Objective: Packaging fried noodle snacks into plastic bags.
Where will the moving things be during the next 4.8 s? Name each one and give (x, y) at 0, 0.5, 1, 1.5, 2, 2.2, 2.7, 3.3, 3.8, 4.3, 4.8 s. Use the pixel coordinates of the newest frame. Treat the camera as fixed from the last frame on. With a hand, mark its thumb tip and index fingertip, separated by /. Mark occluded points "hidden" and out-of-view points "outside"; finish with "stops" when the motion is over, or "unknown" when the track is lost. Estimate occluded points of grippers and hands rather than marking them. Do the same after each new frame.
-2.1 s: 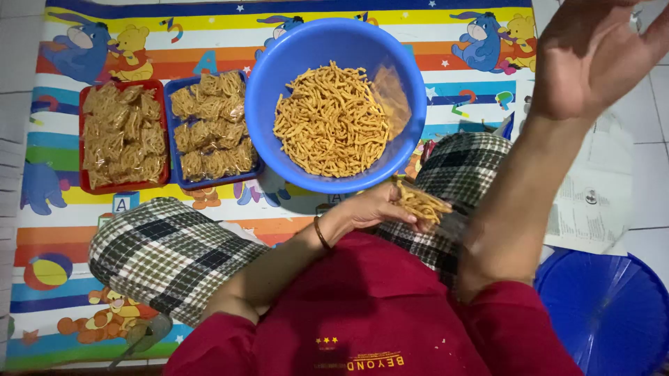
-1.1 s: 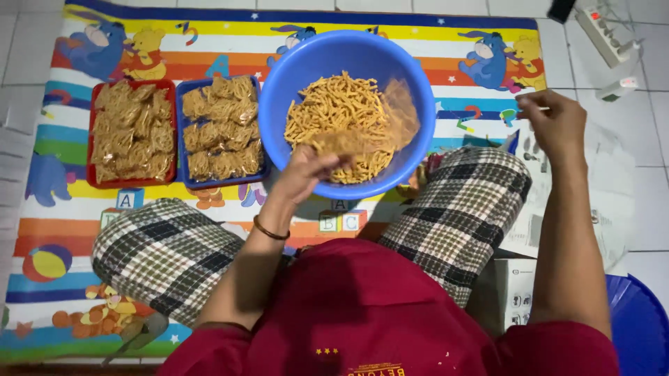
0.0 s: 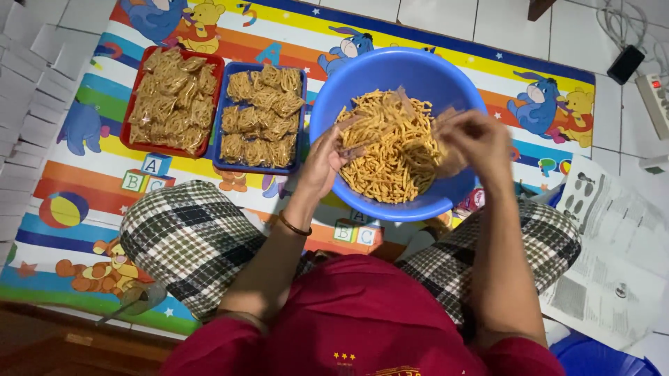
clear plastic bag of noodle snacks: (368, 125) (379, 134) (354, 118) (366, 120) (374, 133) (371, 138) (360, 118) (373, 129) (372, 130) (375, 126) (379, 125)
left hand: (337, 124)/(353, 115) (371, 155)/(367, 130) (352, 138)/(346, 118) (361, 145)/(353, 127) (365, 155)/(360, 139) (370, 157)/(364, 136) (350, 141)/(349, 124) (367, 149)/(360, 128) (369, 152)/(364, 131) (364, 143)/(362, 127) (361, 139)/(364, 120)
right hand: (440, 134)/(444, 128) (412, 115)/(425, 104) (422, 138)/(423, 132) (416, 130)/(418, 124) (415, 117)/(417, 114) (393, 129)/(392, 124) (416, 144)/(421, 124) (446, 111)/(446, 104) (410, 119)/(412, 115) (431, 113)/(430, 105) (414, 155)/(421, 136)

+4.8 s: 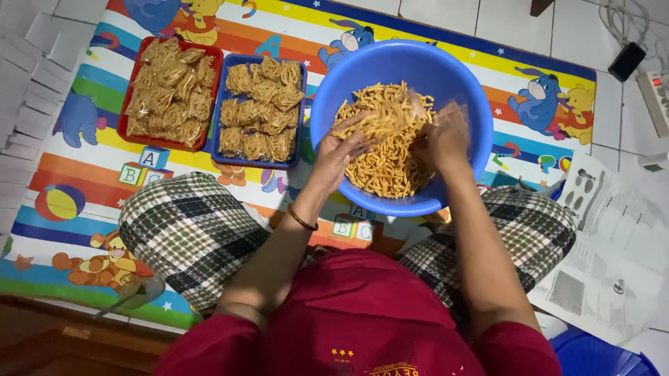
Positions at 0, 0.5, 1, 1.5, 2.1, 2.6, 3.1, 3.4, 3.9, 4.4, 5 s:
clear plastic bag of noodle snacks: (380, 118) (382, 119) (381, 129) (375, 136) (379, 120) (380, 123) (379, 137) (374, 134) (378, 129) (374, 125) (379, 119)
left hand: (362, 133)/(365, 113) (366, 135)/(366, 113) (375, 141)/(373, 115) (373, 148)/(371, 124) (359, 126)/(364, 110) (368, 139)/(365, 115) (378, 146)/(377, 121) (378, 144)/(377, 120) (334, 107)/(369, 110) (354, 128)/(358, 109) (339, 117)/(355, 102)
right hand: (414, 150)/(422, 130) (461, 106)/(466, 97) (416, 119)/(430, 104) (398, 125)/(413, 103) (415, 162)/(422, 156) (458, 125)/(458, 118) (410, 132)/(409, 123) (391, 130)/(396, 123) (402, 125)/(397, 117) (406, 128)/(401, 109) (424, 129)/(427, 128)

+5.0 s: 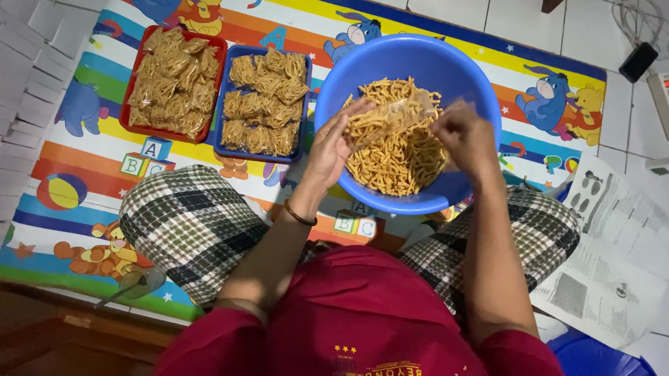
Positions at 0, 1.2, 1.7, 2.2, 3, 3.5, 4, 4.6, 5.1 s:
clear plastic bag of noodle snacks: (385, 117) (385, 117) (392, 123) (383, 119) (384, 126) (385, 127) (378, 138) (382, 110) (383, 109)
left hand: (344, 114)/(361, 99) (351, 118)/(367, 99) (353, 120)/(373, 108) (353, 122)/(368, 106) (379, 141)/(377, 110) (358, 119)/(380, 106) (378, 154)/(376, 124) (358, 120)/(365, 104) (363, 128)/(362, 105)
right hand: (430, 128)/(433, 127) (422, 168)/(433, 162) (445, 134)/(449, 131) (443, 135)/(446, 125) (405, 116)/(416, 110) (414, 115)/(424, 110) (404, 133)/(411, 125) (394, 170)/(399, 166) (395, 174)/(398, 161)

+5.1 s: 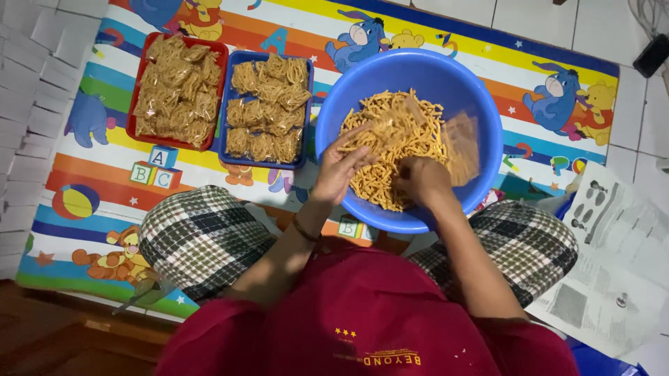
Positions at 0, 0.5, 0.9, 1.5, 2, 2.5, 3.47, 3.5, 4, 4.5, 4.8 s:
clear plastic bag of noodle snacks: (387, 128) (388, 136) (389, 140) (379, 146) (375, 147) (382, 142) (384, 128) (384, 128) (385, 132) (383, 148) (380, 149)
left hand: (367, 147)/(366, 124) (371, 152)/(370, 130) (375, 153)/(375, 129) (374, 156)/(373, 134) (372, 155)/(370, 132) (372, 152)/(372, 128) (366, 145)/(365, 121) (366, 145)/(364, 121) (370, 148)/(370, 125) (379, 158)/(381, 132) (381, 161)/(382, 134)
right hand: (399, 186)/(402, 173) (464, 127)/(464, 114) (437, 132)/(436, 123) (414, 132)/(426, 123) (412, 128)/(407, 105) (426, 125)/(441, 97) (404, 186)/(409, 179) (405, 186)/(410, 179) (433, 150)/(428, 145) (419, 140)/(419, 130) (400, 144)/(406, 135)

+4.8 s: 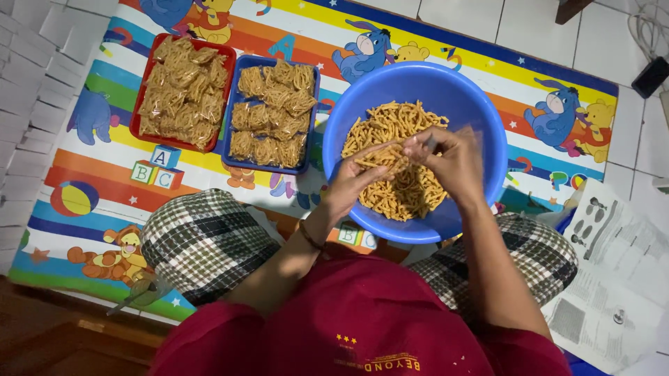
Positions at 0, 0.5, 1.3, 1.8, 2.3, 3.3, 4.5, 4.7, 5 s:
clear plastic bag of noodle snacks: (385, 157) (384, 144) (382, 136) (393, 160) (392, 164) (394, 160) (370, 132) (360, 128) (352, 125)
left hand: (385, 168)/(386, 142) (366, 152)/(369, 136) (348, 135)/(365, 127) (363, 154)/(380, 149) (393, 183)/(395, 152) (365, 149)/(382, 127) (343, 131)/(353, 116) (325, 122)/(349, 109) (330, 133)/(336, 115)
right hand: (404, 153)/(411, 144) (444, 136)/(442, 125) (432, 170)/(433, 166) (438, 152)/(439, 143) (420, 163)/(422, 152) (417, 161)/(422, 153) (443, 140)/(444, 130) (435, 145)/(433, 137) (445, 138)/(445, 129)

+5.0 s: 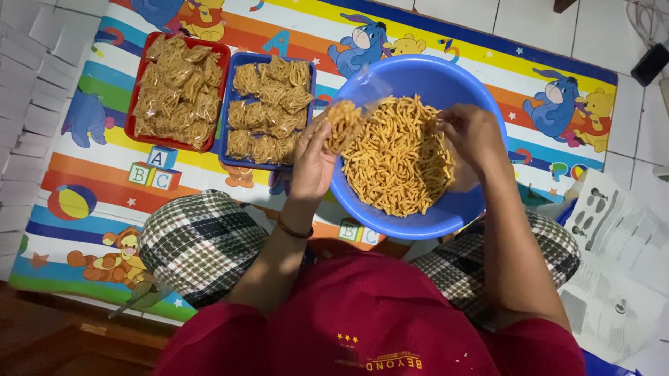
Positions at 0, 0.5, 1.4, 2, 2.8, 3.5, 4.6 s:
clear plastic bag of noodle snacks: (347, 119) (365, 124) (360, 124) (374, 125) (382, 144) (377, 145) (375, 130)
left hand: (325, 127)/(331, 109) (338, 129)/(349, 112) (336, 126)/(346, 109) (354, 133)/(357, 113) (384, 164)/(378, 131) (383, 161)/(375, 130) (357, 141)/(357, 119)
right hand: (441, 130)/(442, 121) (424, 125)/(428, 108) (425, 173)/(399, 167) (422, 131)/(421, 122) (413, 123)/(421, 113) (407, 123)/(409, 105) (442, 120)/(438, 113)

